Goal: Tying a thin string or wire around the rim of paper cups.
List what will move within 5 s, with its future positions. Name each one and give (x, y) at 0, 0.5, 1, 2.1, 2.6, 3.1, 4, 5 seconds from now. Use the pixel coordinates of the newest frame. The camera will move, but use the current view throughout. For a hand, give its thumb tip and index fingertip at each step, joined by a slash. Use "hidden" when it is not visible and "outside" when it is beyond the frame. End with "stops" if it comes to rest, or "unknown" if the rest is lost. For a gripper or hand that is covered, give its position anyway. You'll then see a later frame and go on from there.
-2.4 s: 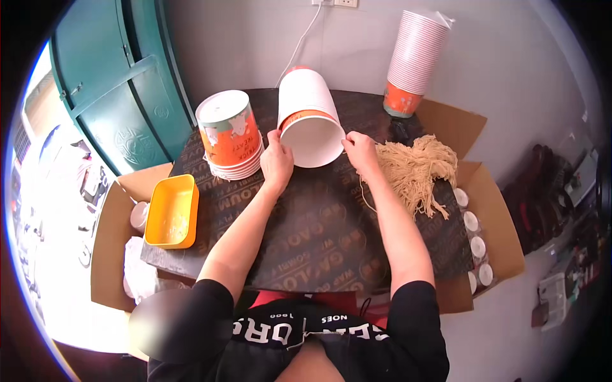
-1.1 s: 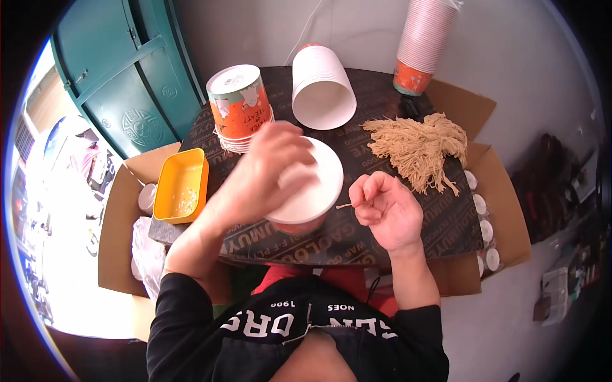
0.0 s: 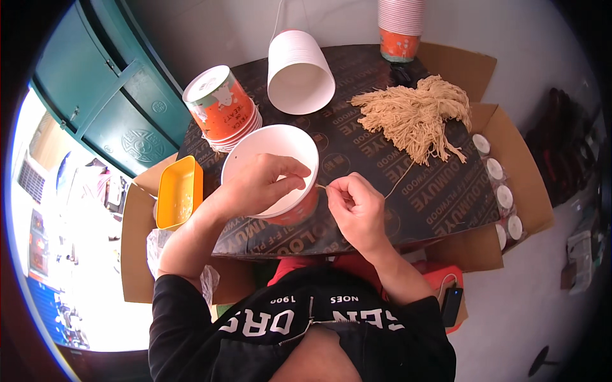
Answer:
orange paper bucket with white interior: (272, 172) (273, 171) (274, 171) (269, 165) (279, 165) (280, 162) (278, 161) (273, 157)
thin beige string: (389, 194) (385, 197) (378, 202) (377, 185) (318, 168) (323, 174) (319, 169) (318, 166)
left hand: (298, 183)/(305, 175) (301, 186)/(308, 178) (304, 188)/(306, 186) (309, 184)/(313, 178) (317, 190)/(316, 187) (315, 184)/(315, 184) (311, 183)/(308, 178) (305, 172)/(305, 170)
right hand: (329, 191)/(333, 191) (324, 191)/(328, 190) (318, 189)/(322, 188) (324, 195)/(325, 195) (325, 159)/(318, 159) (329, 182)/(324, 167) (329, 176)/(324, 165) (321, 177)/(314, 170)

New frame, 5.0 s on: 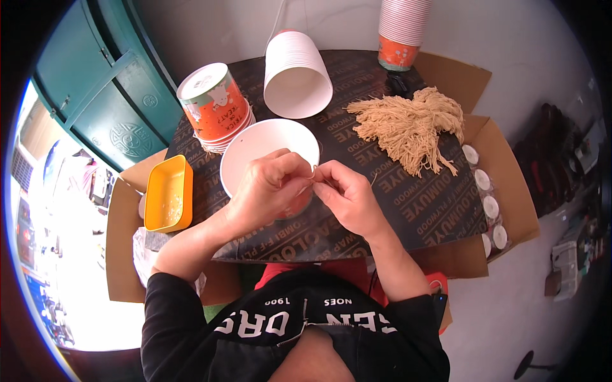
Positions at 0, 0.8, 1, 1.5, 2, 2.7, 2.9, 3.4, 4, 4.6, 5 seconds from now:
orange paper bucket with white interior: (271, 164) (274, 167) (275, 167) (275, 165) (275, 165) (275, 165) (274, 164) (271, 165) (270, 167) (271, 166) (285, 173)
thin beige string: (316, 176) (311, 185) (312, 188) (310, 188) (314, 186) (313, 188) (314, 188) (314, 192) (329, 199) (319, 207) (364, 170)
left hand: (303, 181)/(303, 179) (299, 175)/(296, 177) (295, 170)/(293, 175) (292, 161)/(287, 166) (289, 181)/(291, 180) (304, 195)/(304, 183) (306, 193)/(302, 187) (305, 198)/(305, 193) (291, 188)/(289, 188) (288, 181)/(285, 184) (236, 162)/(257, 152)
right hand: (317, 186)/(311, 179) (313, 198)/(315, 197) (318, 201)/(319, 200) (320, 200)/(318, 198) (318, 192)/(319, 190) (317, 186)/(310, 193) (317, 186)/(310, 192) (319, 190)/(307, 194) (353, 201)/(347, 208) (348, 207)/(344, 219) (391, 159)/(379, 166)

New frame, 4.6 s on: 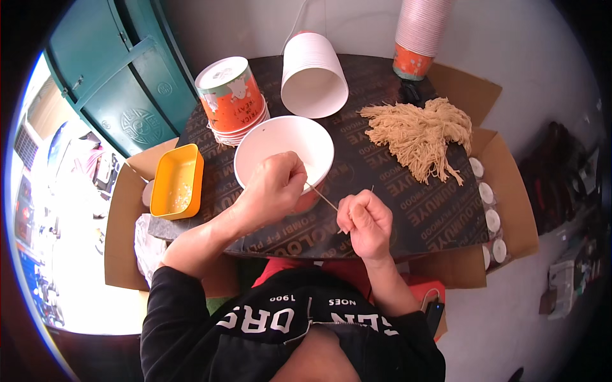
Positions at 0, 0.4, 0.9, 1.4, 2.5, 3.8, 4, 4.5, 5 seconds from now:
orange paper bucket with white interior: (285, 160) (297, 169) (267, 161) (275, 162) stops
thin beige string: (330, 203) (375, 171) (349, 171) (354, 163) (323, 179) (330, 167) (330, 167) (328, 168) (271, 140)
left hand: (300, 177)/(297, 179) (250, 154)/(271, 146) (294, 196)/(295, 187) (323, 234)/(322, 229) (260, 199)/(257, 189) (292, 191)/(294, 189) (291, 188)/(283, 189) (306, 182)/(301, 188) (309, 185)/(307, 186)
right hand: (358, 205)/(353, 217) (401, 163)/(389, 169) (374, 177)/(354, 181) (364, 172)/(355, 180) (313, 208)/(318, 212) (307, 199)/(311, 200) (310, 202)/(313, 199) (312, 199)/(312, 194) (312, 163)/(300, 154)

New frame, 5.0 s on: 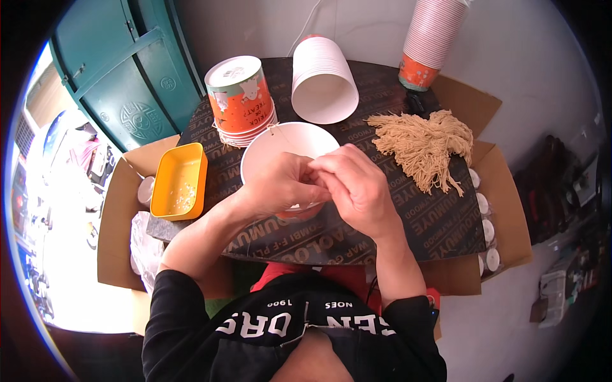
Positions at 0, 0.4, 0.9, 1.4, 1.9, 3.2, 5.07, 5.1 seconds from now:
orange paper bucket with white interior: (291, 168) (291, 169) (292, 169) (290, 168) (287, 168) (299, 166) (305, 167) (304, 167)
thin beige string: (287, 145) (319, 173) (319, 174) (317, 180) (287, 160) (318, 183) (325, 176) (325, 176)
left hand: (321, 192)/(319, 193) (322, 191)/(319, 191) (318, 190)/(314, 186) (314, 194)/(313, 187) (314, 190)/(314, 184) (315, 188)/(316, 185) (312, 208)/(318, 204) (313, 208)/(316, 204)
right hand: (328, 171)/(318, 162) (339, 185)/(339, 178) (329, 195)/(334, 194) (329, 190)/(325, 184) (325, 191)/(325, 187) (325, 202)/(329, 199) (326, 207)/(327, 208) (326, 208)/(327, 208)

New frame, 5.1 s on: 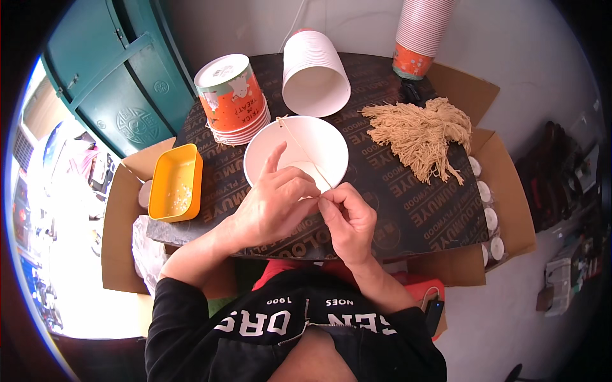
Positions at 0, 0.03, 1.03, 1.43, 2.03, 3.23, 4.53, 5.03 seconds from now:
orange paper bucket with white interior: (296, 160) (296, 160) (309, 162) (283, 165) (145, 72) (236, 85) stops
orange paper bucket with white interior: (317, 91) (317, 91) (317, 91) (317, 91) (317, 91) (317, 91) (323, 95) (315, 124)
thin beige string: (318, 169) (317, 169) (331, 174) (318, 168) hidden hidden hidden hidden
left hand: (305, 202)/(311, 198) (306, 202)/(309, 198) (285, 178)/(279, 159) (231, 152)/(237, 142) (191, 56)/(189, 62) (303, 155)/(297, 155) (296, 111)/(287, 99) (270, 118)/(271, 103)
right hand: (321, 201)/(321, 202) (320, 201)/(321, 202) (324, 213)/(330, 213) (329, 216)/(329, 206) (367, 196)/(361, 192) (347, 135)/(350, 127) (352, 107)/(355, 107) (347, 167)/(345, 160)

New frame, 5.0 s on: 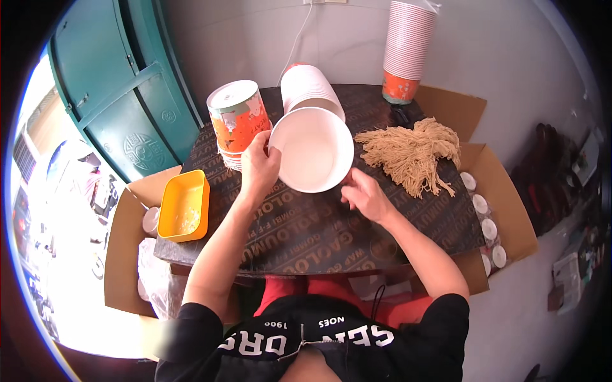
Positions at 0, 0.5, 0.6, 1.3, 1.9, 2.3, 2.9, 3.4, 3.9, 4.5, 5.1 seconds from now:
orange paper bucket with white interior: (311, 150) (304, 179) stops
thin beige string: hidden hidden hidden hidden hidden hidden (440, 184) (430, 184) (376, 210) (376, 218) (382, 210)
left hand: (271, 147)/(271, 133) (257, 168)/(253, 154) (281, 194)/(286, 175) (276, 223)/(279, 206) (264, 216)/(267, 209) (262, 214)/(264, 212) (252, 217)/(257, 214) (281, 221)/(287, 201) (303, 238)/(302, 236) (308, 246)/(305, 250) (278, 224)/(278, 223)
right hand: (342, 188)/(340, 183) (327, 250)/(325, 243) (348, 241)/(345, 238) (451, 200)/(452, 198) (450, 179)/(449, 186) (465, 197)/(464, 201) (448, 174)/(454, 178) (434, 188)/(437, 192) (330, 246)/(332, 255) (319, 253)/(323, 249) (331, 223)/(336, 227)

